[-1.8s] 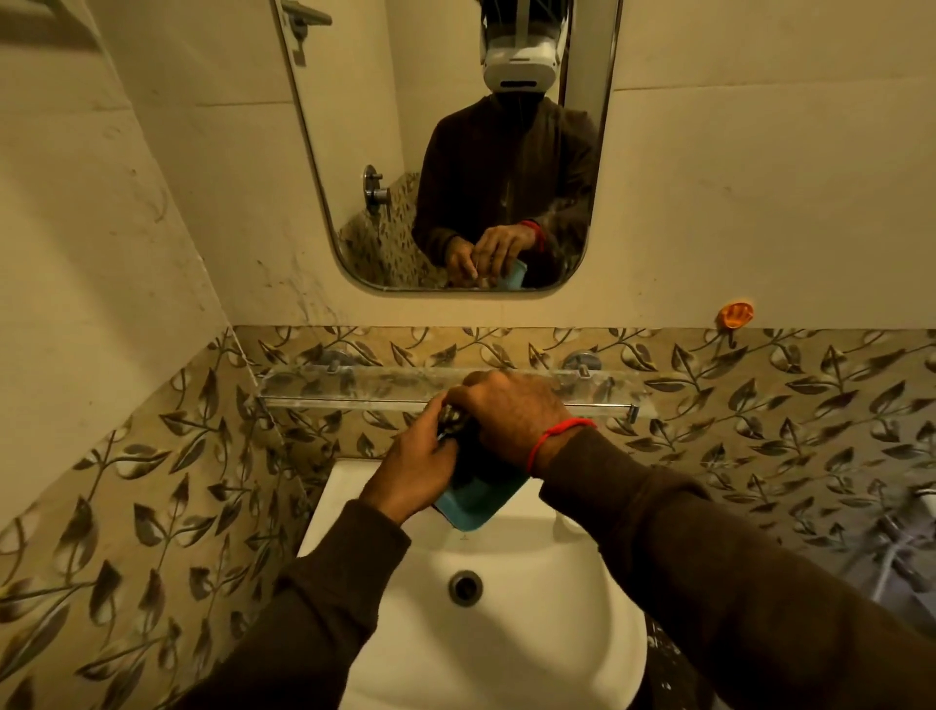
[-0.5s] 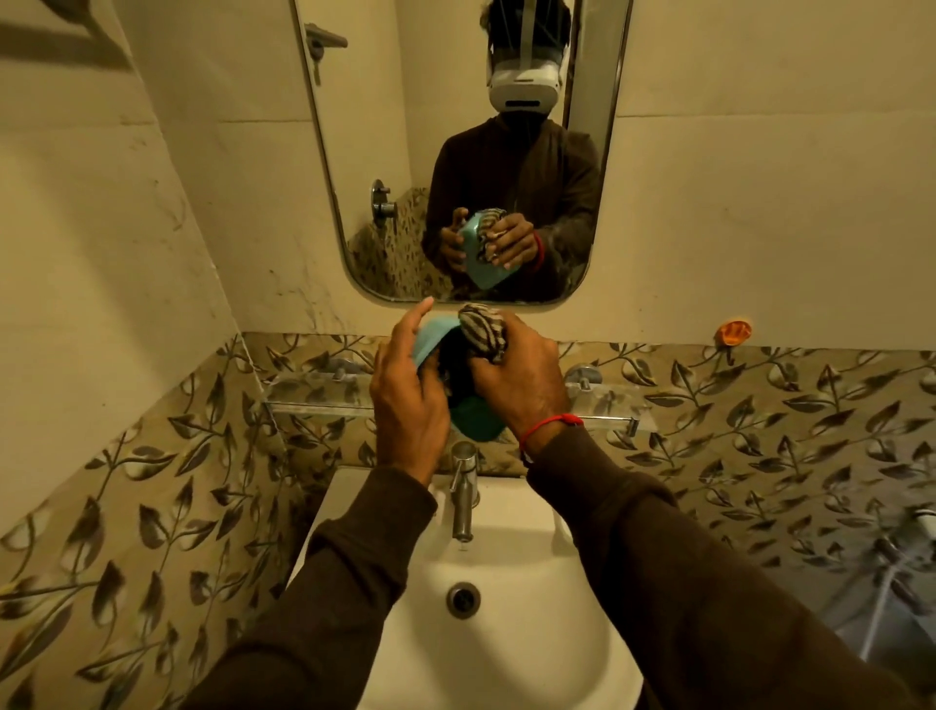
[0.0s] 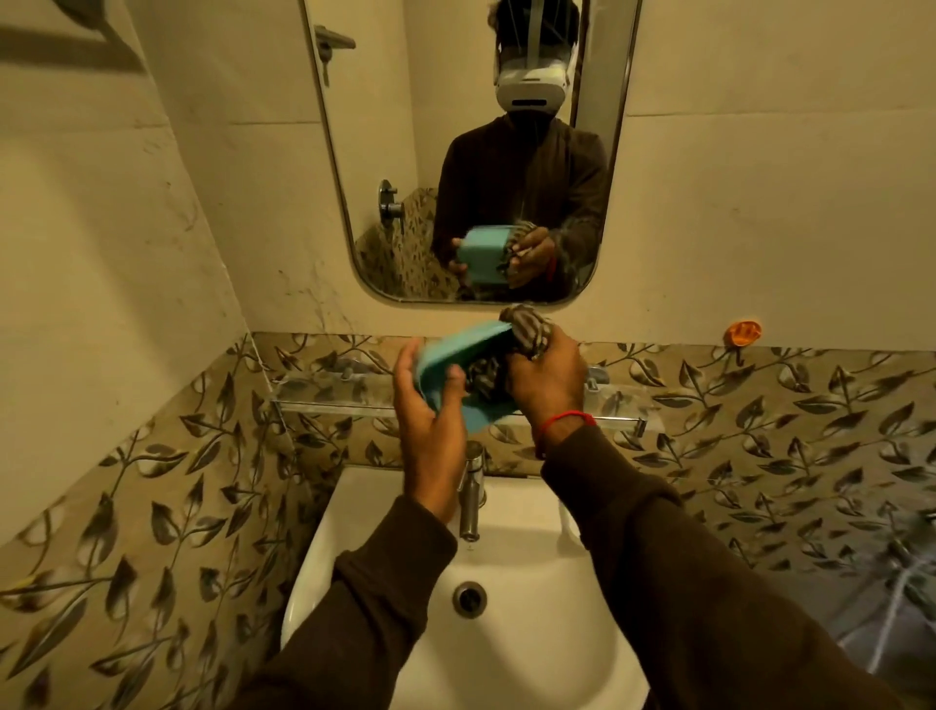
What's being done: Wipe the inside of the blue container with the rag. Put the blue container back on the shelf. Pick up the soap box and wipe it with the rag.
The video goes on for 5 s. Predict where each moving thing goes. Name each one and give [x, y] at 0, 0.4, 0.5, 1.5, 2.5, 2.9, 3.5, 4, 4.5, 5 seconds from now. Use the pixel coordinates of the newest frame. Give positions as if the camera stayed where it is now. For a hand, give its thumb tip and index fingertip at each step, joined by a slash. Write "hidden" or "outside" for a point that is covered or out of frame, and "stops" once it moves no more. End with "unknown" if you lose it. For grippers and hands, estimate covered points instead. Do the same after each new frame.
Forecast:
blue plastic container: [467, 373] [468, 381] [462, 372] [355, 356] [365, 370] [362, 373] stops
checkered rag: [515, 343] [495, 328] [502, 334] [534, 431] [530, 483] [514, 473] [571, 430] [671, 379] [691, 400] [683, 444]
left hand: [449, 367]/[419, 333] [441, 348]/[428, 321] [426, 344]/[417, 321] [315, 322]/[353, 346] [385, 346]/[384, 338] [383, 357]/[390, 334] [398, 330]/[415, 314] [556, 348]/[561, 341] [607, 425]/[600, 424] [582, 496]/[570, 492]
right hand: [510, 351]/[518, 320] [486, 345]/[497, 302] [479, 345]/[498, 317] [549, 401]/[525, 399] [548, 460]/[522, 448] [540, 445]/[516, 457] [577, 413]/[565, 392] [669, 380]/[681, 355] [697, 398]/[690, 374] [689, 436]/[668, 422]

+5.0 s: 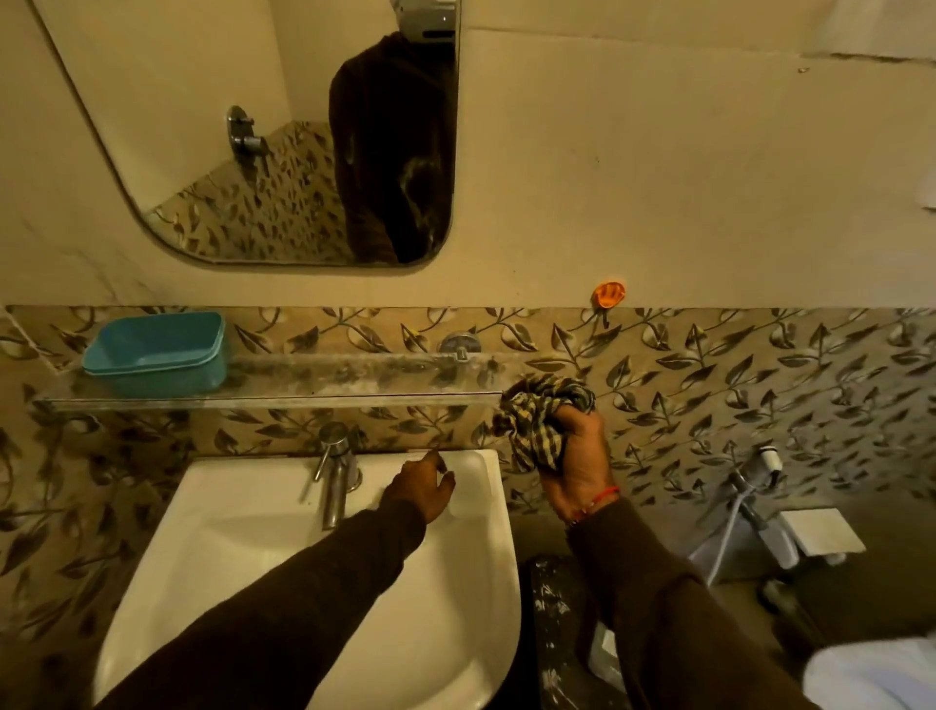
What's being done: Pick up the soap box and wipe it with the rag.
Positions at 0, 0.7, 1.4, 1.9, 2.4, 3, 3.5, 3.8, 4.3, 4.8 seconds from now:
checkered rag: [540, 419] [509, 487] [313, 409] [243, 303] [272, 265] [218, 301] [255, 258] [267, 307] [249, 294] [249, 320]
white soap box: [468, 486] [465, 472] [312, 434] [276, 338] [312, 315] [289, 272] [297, 303] [284, 299] [287, 300] [281, 314]
left hand: [454, 472]/[444, 468] [443, 480]/[435, 472] [249, 400]/[316, 387] [226, 289]/[291, 285] [248, 253]/[309, 245] [214, 234]/[293, 246] [227, 241]/[293, 235] [221, 254]/[274, 240] [216, 262]/[293, 258] [221, 278]/[290, 280]
right hand: [543, 412]/[527, 396] [512, 483]/[501, 466] [312, 413]/[287, 379] [232, 318]/[240, 266] [294, 242]/[294, 217] [238, 280]/[219, 247] [282, 227]/[280, 197] [280, 274]/[269, 238] [260, 256]/[258, 218] [263, 293]/[236, 260]

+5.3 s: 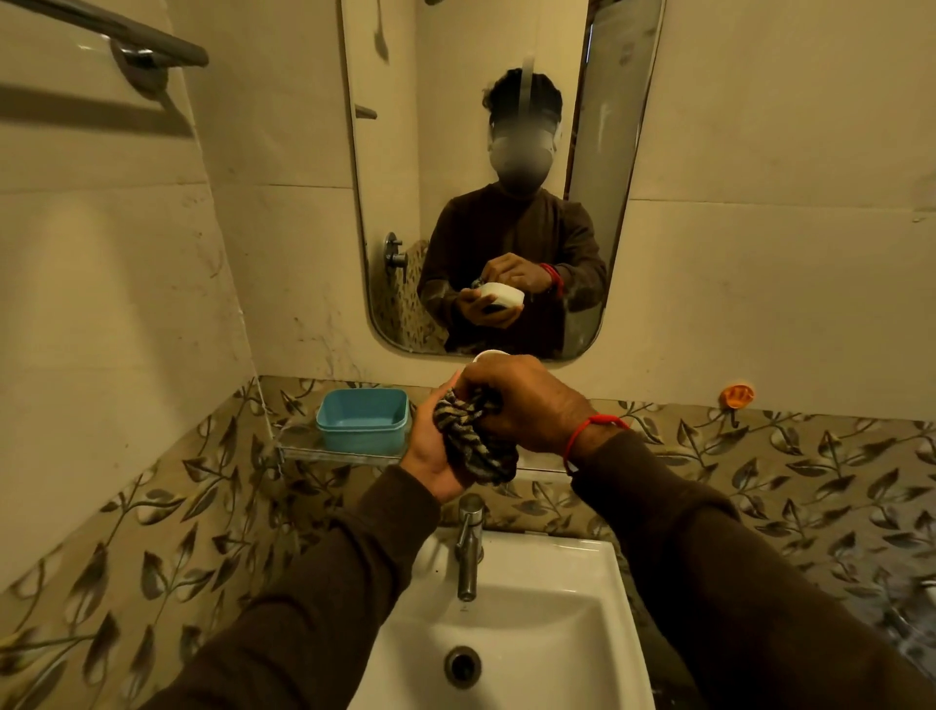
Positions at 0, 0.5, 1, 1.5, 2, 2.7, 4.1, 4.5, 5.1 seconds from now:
checkered rag: [472, 432] [481, 387] [478, 416] [459, 410] [481, 366] [466, 399] [468, 423] [509, 341] [529, 372]
white soap box: [480, 384] [475, 413] [474, 393] [464, 375] [477, 412] [465, 389] [465, 381] [457, 386] [495, 446]
left hand: [465, 380]/[511, 386] [460, 367]/[504, 365] [471, 360]/[504, 359] [441, 357]/[484, 362] [459, 370]/[497, 370] [445, 362]/[475, 348] [449, 357]/[461, 336] [428, 357]/[470, 360] [484, 416]/[495, 409]
right hand: [475, 415]/[460, 395] [490, 357]/[493, 337] [489, 394]/[478, 369] [458, 431]/[454, 383] [478, 381]/[483, 344] [469, 402]/[464, 376] [472, 423]/[457, 381] [517, 357]/[520, 323] [530, 377]/[550, 340]

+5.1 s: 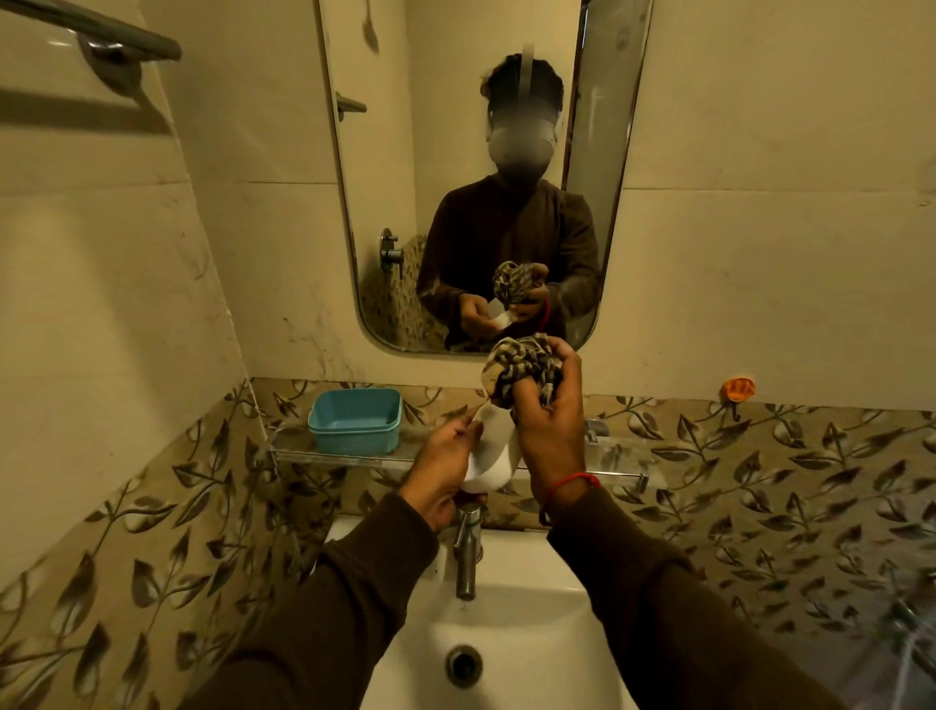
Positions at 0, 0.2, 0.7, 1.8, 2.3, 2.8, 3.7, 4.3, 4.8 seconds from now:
checkered rag: [521, 370] [524, 362] [504, 366] [513, 358] [501, 426] [476, 469] [504, 409] [500, 464] [467, 497]
white soap box: [488, 447] [490, 446] [473, 429] [495, 440] [467, 416] [442, 393] [476, 462] [465, 432] [455, 407]
left hand: [476, 416]/[488, 408] [477, 417]/[487, 411] [469, 399]/[495, 399] [493, 390]/[505, 399] unknown
right hand: [521, 376]/[542, 337] [538, 367]/[538, 339] [513, 373]/[502, 361] [528, 368]/[516, 339] [501, 410]/[481, 427] [487, 440]/[468, 459] [506, 404]/[504, 384] [494, 414]/[462, 430] [479, 449]/[456, 460]

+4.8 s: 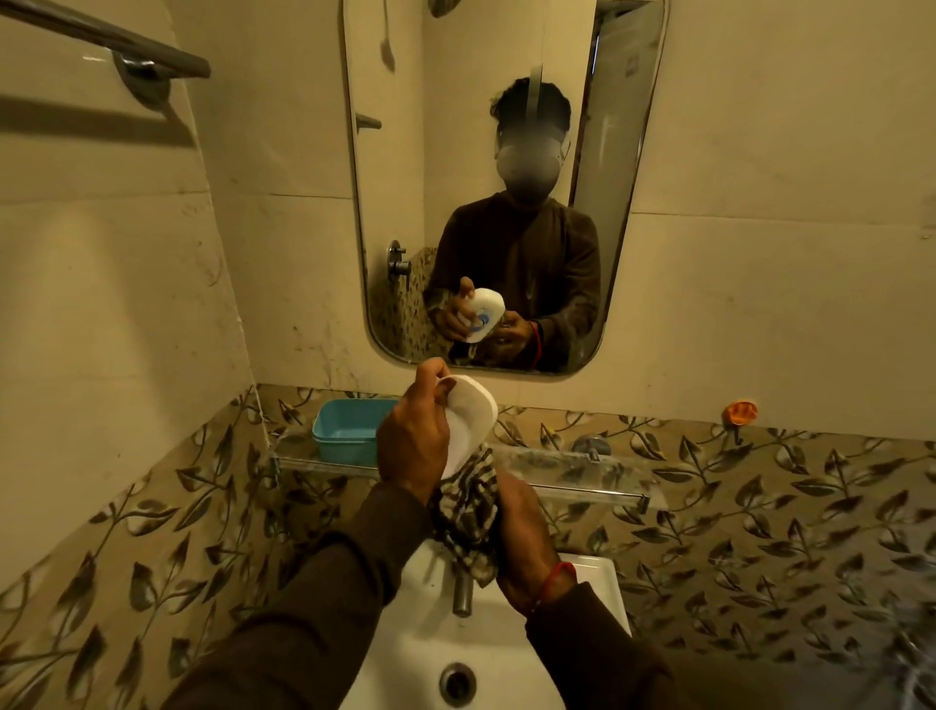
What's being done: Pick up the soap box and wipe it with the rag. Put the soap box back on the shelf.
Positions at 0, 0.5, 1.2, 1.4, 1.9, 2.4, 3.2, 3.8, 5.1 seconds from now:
checkered rag: [469, 512] [534, 510] [532, 522] [540, 501] [542, 506] [524, 512] [536, 560] [523, 550] [388, 549]
white soap box: [461, 422] [467, 458] [500, 455] [507, 443] [485, 451] [477, 449] stops
left hand: [441, 383]/[440, 361] [458, 413]/[460, 408] [515, 438]/[518, 414] [509, 476]/[514, 407] [482, 465]/[484, 416] [486, 452]/[490, 407] [523, 511]/[530, 516] [503, 524]/[508, 517] [359, 565]/[375, 565]
right hand: [483, 465]/[459, 474] [549, 441]/[524, 463] [531, 454]/[523, 472] [537, 441]/[535, 462] [547, 438]/[540, 474] [538, 475]/[515, 479] [583, 482]/[555, 495] [562, 531]/[561, 513] [397, 539]/[394, 523]

